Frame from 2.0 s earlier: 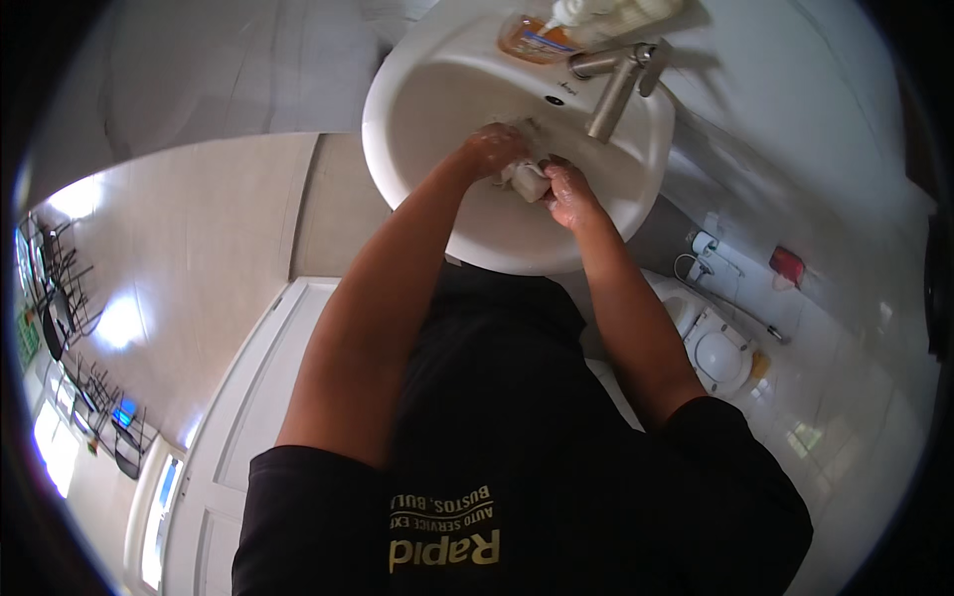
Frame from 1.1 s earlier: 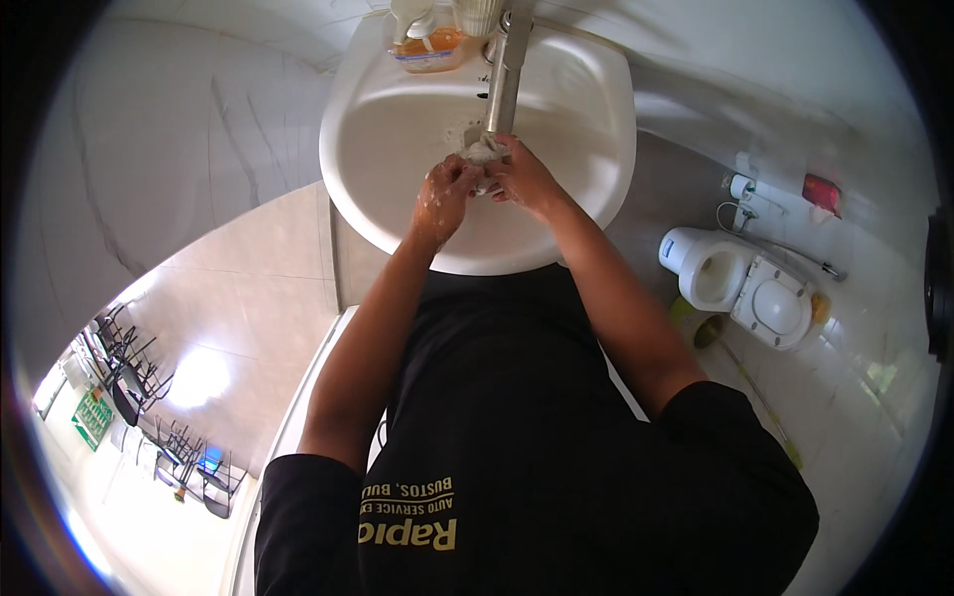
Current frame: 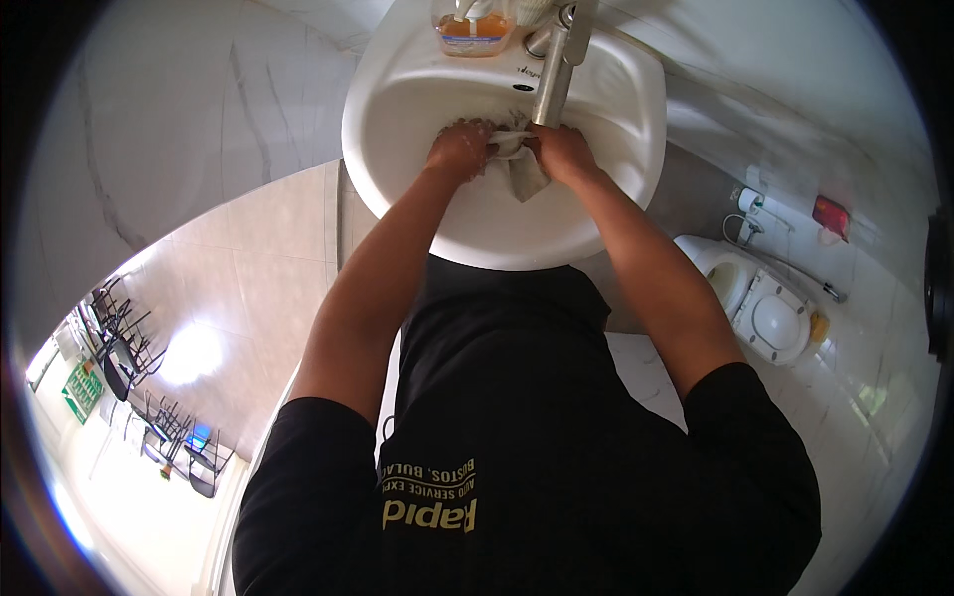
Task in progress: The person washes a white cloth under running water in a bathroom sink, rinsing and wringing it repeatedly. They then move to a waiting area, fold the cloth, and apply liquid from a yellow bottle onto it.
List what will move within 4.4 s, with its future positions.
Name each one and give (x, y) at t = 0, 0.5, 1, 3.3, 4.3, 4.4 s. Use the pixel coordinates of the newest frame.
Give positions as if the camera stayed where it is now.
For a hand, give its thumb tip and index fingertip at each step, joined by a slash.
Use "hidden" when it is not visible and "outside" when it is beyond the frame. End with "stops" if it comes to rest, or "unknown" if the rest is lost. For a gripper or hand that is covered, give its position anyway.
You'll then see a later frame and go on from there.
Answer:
white cloth: (516, 156) (521, 139) (504, 137) (503, 149) (527, 157) (524, 155)
left hand: (490, 152)/(486, 133) (488, 110)/(502, 111) (503, 128)/(501, 125) (515, 126)/(505, 117) (516, 123)/(523, 130) (494, 111)/(506, 116)
right hand: (529, 141)/(528, 134) (542, 129)/(530, 135) (513, 125)/(507, 141) (509, 130)/(516, 145) (532, 123)/(524, 133) (544, 130)/(533, 131)

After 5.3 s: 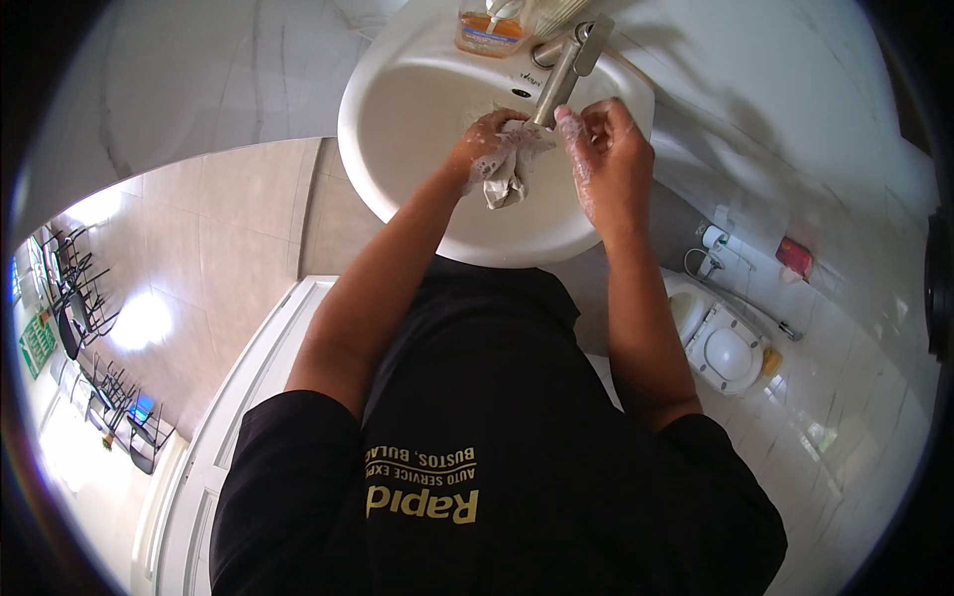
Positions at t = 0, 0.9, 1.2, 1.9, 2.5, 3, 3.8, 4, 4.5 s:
white cloth: (508, 167) (531, 132) (557, 156) (489, 129) (553, 164) (525, 153) (513, 127) (513, 135) (517, 154)
metal faucet lever: (593, 46) (619, 52) (629, 66) stops
left hand: (531, 135)/(526, 125) (547, 136)/(533, 112) (573, 131)/(558, 125) (477, 101)/(479, 100) (541, 103)/(546, 112) (523, 123)/(524, 118) (503, 100)/(512, 106) (505, 122)/(520, 123) (526, 113)/(526, 110)
right hand: (557, 115)/(580, 131) (632, 85)/(652, 86) (579, 151)/(571, 148) (496, 92)/(502, 94) (570, 137)/(560, 144) (558, 121)/(539, 119) (498, 144)/(506, 150) (506, 142)/(512, 134) (534, 133)/(522, 126)

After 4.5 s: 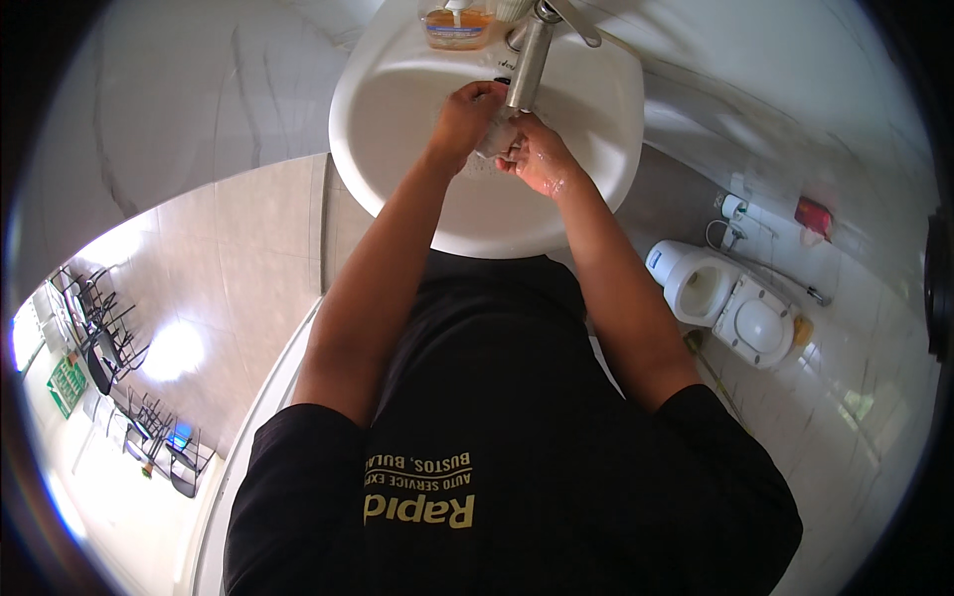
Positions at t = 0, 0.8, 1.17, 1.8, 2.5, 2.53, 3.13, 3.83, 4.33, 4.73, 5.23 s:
white cloth: (499, 136) (549, 128) (558, 127) (547, 138) (545, 153) (544, 153) (510, 123) (512, 129) (522, 119) (518, 136) (504, 128)
left hand: (500, 94)/(503, 91) (482, 138)/(482, 135) (484, 133)/(484, 129) (495, 134)/(499, 117) (495, 136)/(502, 122) (495, 133)/(502, 119) (497, 91)/(515, 92) (488, 93)/(503, 102) (513, 93)/(527, 97) (512, 96)/(524, 104) (493, 110)/(496, 106)
right hand: (511, 112)/(500, 108) (579, 94)/(561, 86) (591, 95)/(569, 88) (576, 101)/(554, 95) (575, 119)/(549, 110) (575, 118)/(550, 109) (522, 106)/(515, 103) (528, 106)/(525, 113) (506, 111)/(514, 106) (533, 92)/(521, 96) (525, 129)/(526, 100)

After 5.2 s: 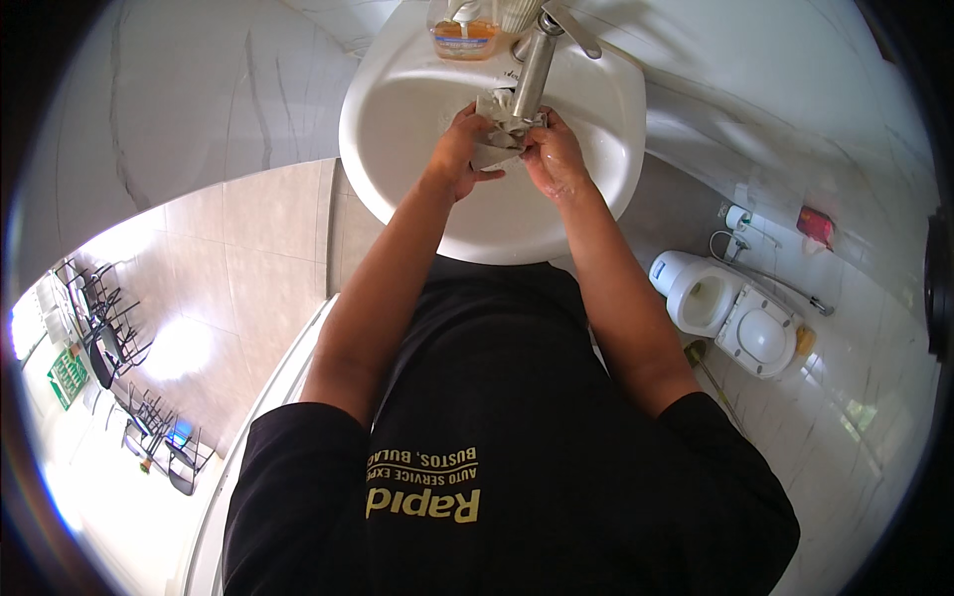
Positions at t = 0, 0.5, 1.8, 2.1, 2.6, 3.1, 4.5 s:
white cloth: (501, 136) (524, 146) (482, 135) (470, 134) (485, 136) (491, 125) (500, 122)
left hand: (490, 117)/(494, 113) (507, 97)/(504, 93) (463, 109)/(473, 85) (462, 96)/(472, 85) (443, 105)/(458, 99) (488, 107)/(504, 112) (500, 102)/(520, 104)
right hand: (522, 136)/(523, 107) (542, 112)/(542, 108) (513, 103)/(511, 101) (487, 110)/(479, 113) (526, 92)/(501, 92) (478, 133)/(491, 137) (481, 134)/(490, 148)

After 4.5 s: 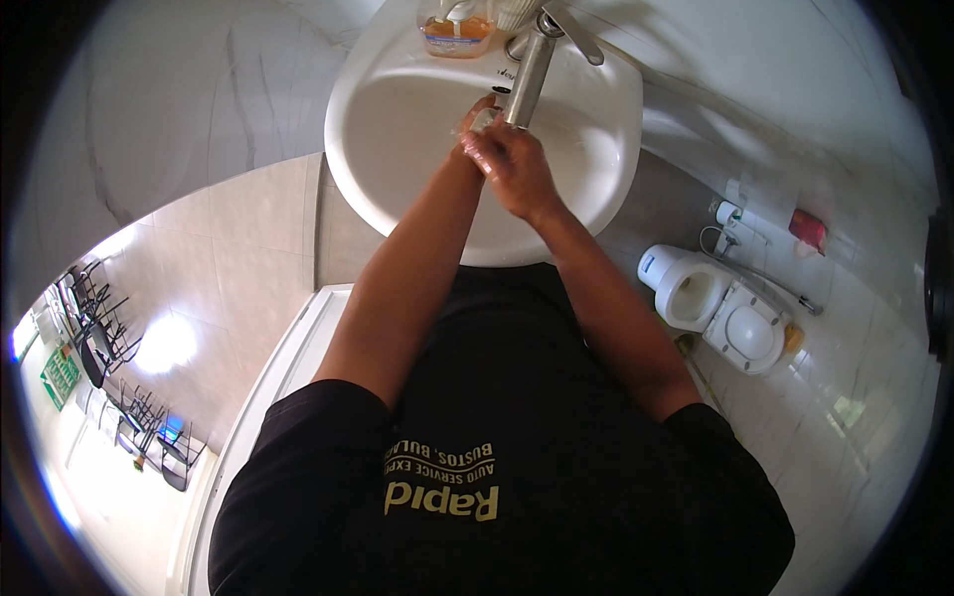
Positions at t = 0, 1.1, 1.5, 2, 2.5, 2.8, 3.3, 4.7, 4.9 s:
white cloth: (484, 122) (485, 151) (468, 132) (508, 129) (493, 127) (493, 147) (503, 181) (491, 133) (487, 138)
left hand: (485, 99)/(505, 101) (453, 116)/(457, 117) (445, 127)/(434, 112) (490, 142)/(487, 114) (486, 115)/(493, 100) (488, 139)/(488, 123) (476, 157)/(508, 130) (456, 154)/(478, 112) (453, 147)/(477, 111)
right hand: (464, 139)/(473, 152) (515, 127)/(512, 123) (498, 119)/(487, 105) (531, 108)/(524, 100) (521, 102)/(492, 104) (501, 116)/(476, 125) (471, 171)/(469, 167) (499, 117)/(485, 122) (491, 127)/(485, 130)

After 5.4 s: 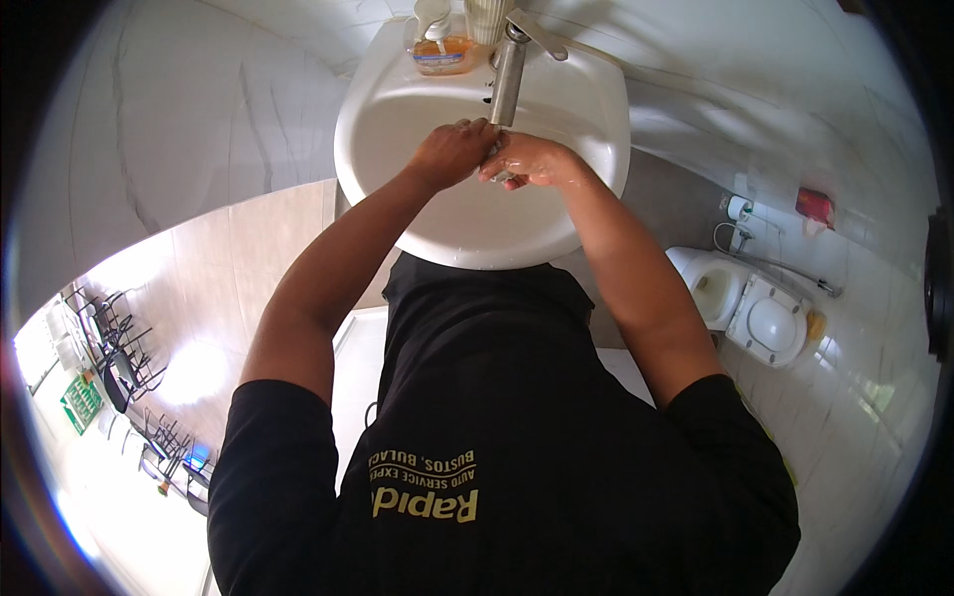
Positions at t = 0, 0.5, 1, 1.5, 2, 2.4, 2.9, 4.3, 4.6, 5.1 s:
white cloth: (498, 161) (481, 156) (491, 148) (490, 141) (498, 159) (494, 153) (499, 156) (489, 137) (492, 147) (472, 144)
left hand: (483, 156)/(491, 135) (472, 188)/(470, 184) (495, 171)/(492, 171) (485, 133)/(481, 125) (487, 162)/(482, 122) (488, 145)/(473, 128) (490, 160)/(476, 130) (470, 134)/(479, 127) (478, 127)/(498, 116) (471, 132)/(484, 131)
right hand: (480, 176)/(476, 165) (477, 168)/(482, 160) (494, 164)/(494, 136) (489, 157)/(498, 129) (513, 122)/(503, 132) (508, 138)/(509, 133) (525, 115)/(528, 122) (496, 154)/(498, 132) (500, 177)/(507, 146) (454, 170)/(450, 156)

